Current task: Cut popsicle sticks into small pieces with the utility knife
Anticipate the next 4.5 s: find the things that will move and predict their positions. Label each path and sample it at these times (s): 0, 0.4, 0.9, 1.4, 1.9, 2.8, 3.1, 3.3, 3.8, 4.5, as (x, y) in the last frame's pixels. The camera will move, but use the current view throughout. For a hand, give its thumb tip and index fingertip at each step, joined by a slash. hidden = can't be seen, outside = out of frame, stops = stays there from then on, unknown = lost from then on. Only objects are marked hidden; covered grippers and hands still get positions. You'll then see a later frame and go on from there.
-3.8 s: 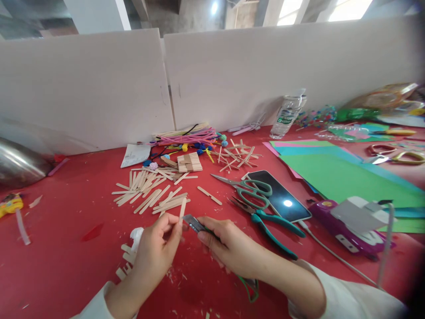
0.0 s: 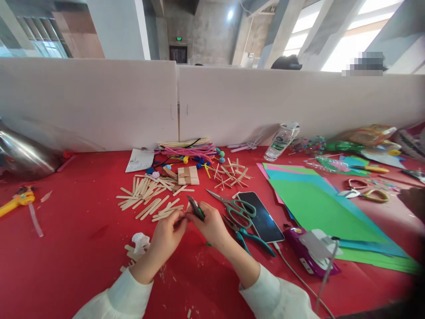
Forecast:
green and black utility knife: (200, 214) (199, 216) (201, 222) (196, 228) (196, 228) (197, 229) (196, 228) (196, 229) (207, 249) (199, 229)
wooden popsicle stick: (187, 210) (187, 222) (178, 211) (178, 209) (180, 210) stops
left hand: (186, 220)/(189, 221) (189, 220)/(188, 223) (181, 213)/(179, 212) (180, 216)/(179, 215) (181, 218)/(182, 218) (183, 217)/(183, 220) (183, 216)/(184, 220) (182, 218)/(184, 222) (183, 217)/(181, 227) (182, 216)/(182, 223)
right hand: (189, 216)/(189, 215) (190, 218)/(190, 220) (189, 220)/(192, 223) (190, 228)/(190, 232) (192, 230)/(191, 232) (193, 230)/(193, 233) (193, 230)/(193, 233) (194, 231)/(192, 234) (190, 228)/(189, 234) (191, 228)/(195, 233)

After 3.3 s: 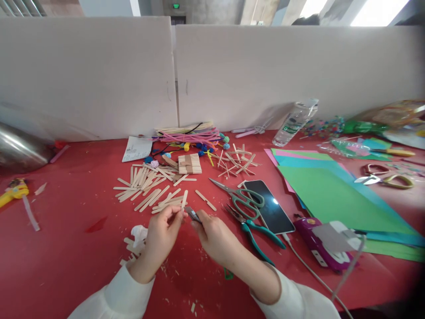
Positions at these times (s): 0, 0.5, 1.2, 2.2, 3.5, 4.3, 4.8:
green and black utility knife: (199, 221) (212, 243) (202, 222) (201, 221) (201, 220) (200, 223) (211, 240)

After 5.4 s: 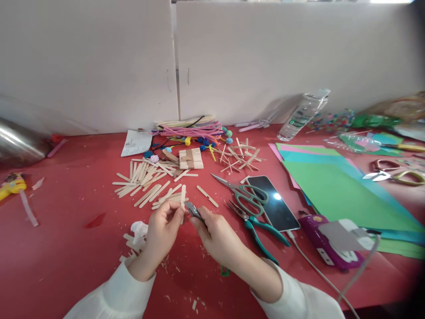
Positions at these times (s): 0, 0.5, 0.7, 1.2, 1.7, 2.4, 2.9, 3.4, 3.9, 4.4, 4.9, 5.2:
green and black utility knife: (201, 218) (202, 221) (214, 244) (207, 215) (210, 212) (213, 220) (209, 213) (209, 213) (213, 213) (210, 214) (217, 219) (234, 209)
wooden popsicle stick: (183, 201) (184, 200) (183, 200) (187, 203) (194, 205) (186, 204) (193, 206) (194, 207) (194, 207) (192, 226) (183, 225) (189, 216)
left hand: (183, 207)/(184, 213) (184, 210)/(184, 214) (183, 209)/(183, 215) (187, 211)/(187, 215) (190, 217)/(194, 219) (188, 208)/(187, 214) (191, 217)/(191, 221) (190, 218)/(193, 221) (193, 216)/(192, 222) (196, 223)/(189, 234) (176, 228)/(186, 221) (190, 231)/(192, 210)
right hand: (194, 218)/(200, 225) (193, 219)/(200, 227) (190, 216)/(193, 224) (191, 212)/(195, 214) (197, 210)/(197, 215) (198, 206)/(203, 217) (195, 212)/(194, 214) (197, 213)/(196, 214) (201, 210)/(203, 216) (196, 212)/(200, 212) (209, 205)/(197, 194) (229, 199)/(211, 178)

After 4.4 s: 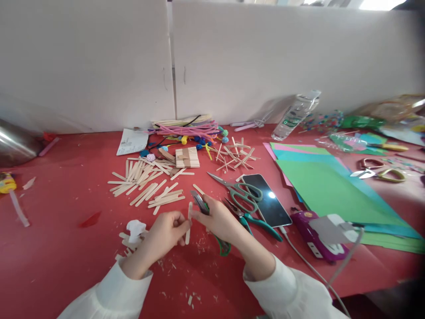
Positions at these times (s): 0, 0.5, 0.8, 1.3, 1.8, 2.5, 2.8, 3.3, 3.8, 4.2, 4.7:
green and black utility knife: (207, 212) (213, 217) (229, 206) (222, 203) (216, 212) (215, 212) (215, 219) (222, 205) (218, 224) stops
wooden popsicle stick: (189, 223) (180, 222) (185, 214) stops
left hand: (192, 220)/(185, 231) (172, 226)/(182, 219) (186, 229)/(189, 208) (188, 226)/(190, 206) stops
right hand: (193, 210)/(197, 210) (205, 202)/(193, 192) (224, 196)/(207, 176) (203, 209)/(200, 210) (197, 211)/(194, 212) (197, 212)/(193, 215) (195, 216)/(193, 216) (202, 207)/(201, 206) (196, 217)/(187, 214) stops

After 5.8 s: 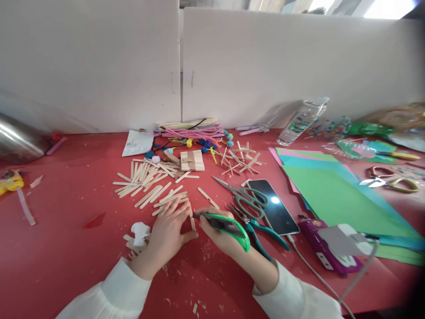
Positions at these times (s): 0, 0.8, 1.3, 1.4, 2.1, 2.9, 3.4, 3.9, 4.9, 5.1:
green and black utility knife: (224, 225) (225, 224) (227, 222) (227, 222) (224, 227) (226, 210) (226, 218) (224, 223) (218, 221) (219, 222)
right hand: (203, 217)/(195, 218) (203, 216)/(197, 217) (204, 213)/(199, 215) (204, 214)/(199, 215) (201, 218)/(194, 219) (205, 209)/(203, 208) (202, 214)/(201, 215) (201, 215)/(197, 218) (200, 218)/(193, 222) (200, 218)/(196, 222)

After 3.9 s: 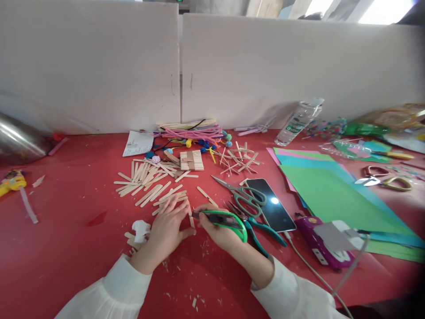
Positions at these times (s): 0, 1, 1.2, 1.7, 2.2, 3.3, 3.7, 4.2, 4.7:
green and black utility knife: (222, 220) (217, 218) (217, 219) (224, 206) (223, 223) (217, 211) (223, 207) (222, 206) (221, 220)
right hand: (200, 212)/(195, 215) (199, 215)/(192, 219) (199, 215)/(195, 219) (203, 205)/(199, 207) (199, 215)/(194, 217) (196, 212)/(194, 215) (202, 206)/(200, 206) (201, 207)/(199, 207) (199, 214)/(192, 216)

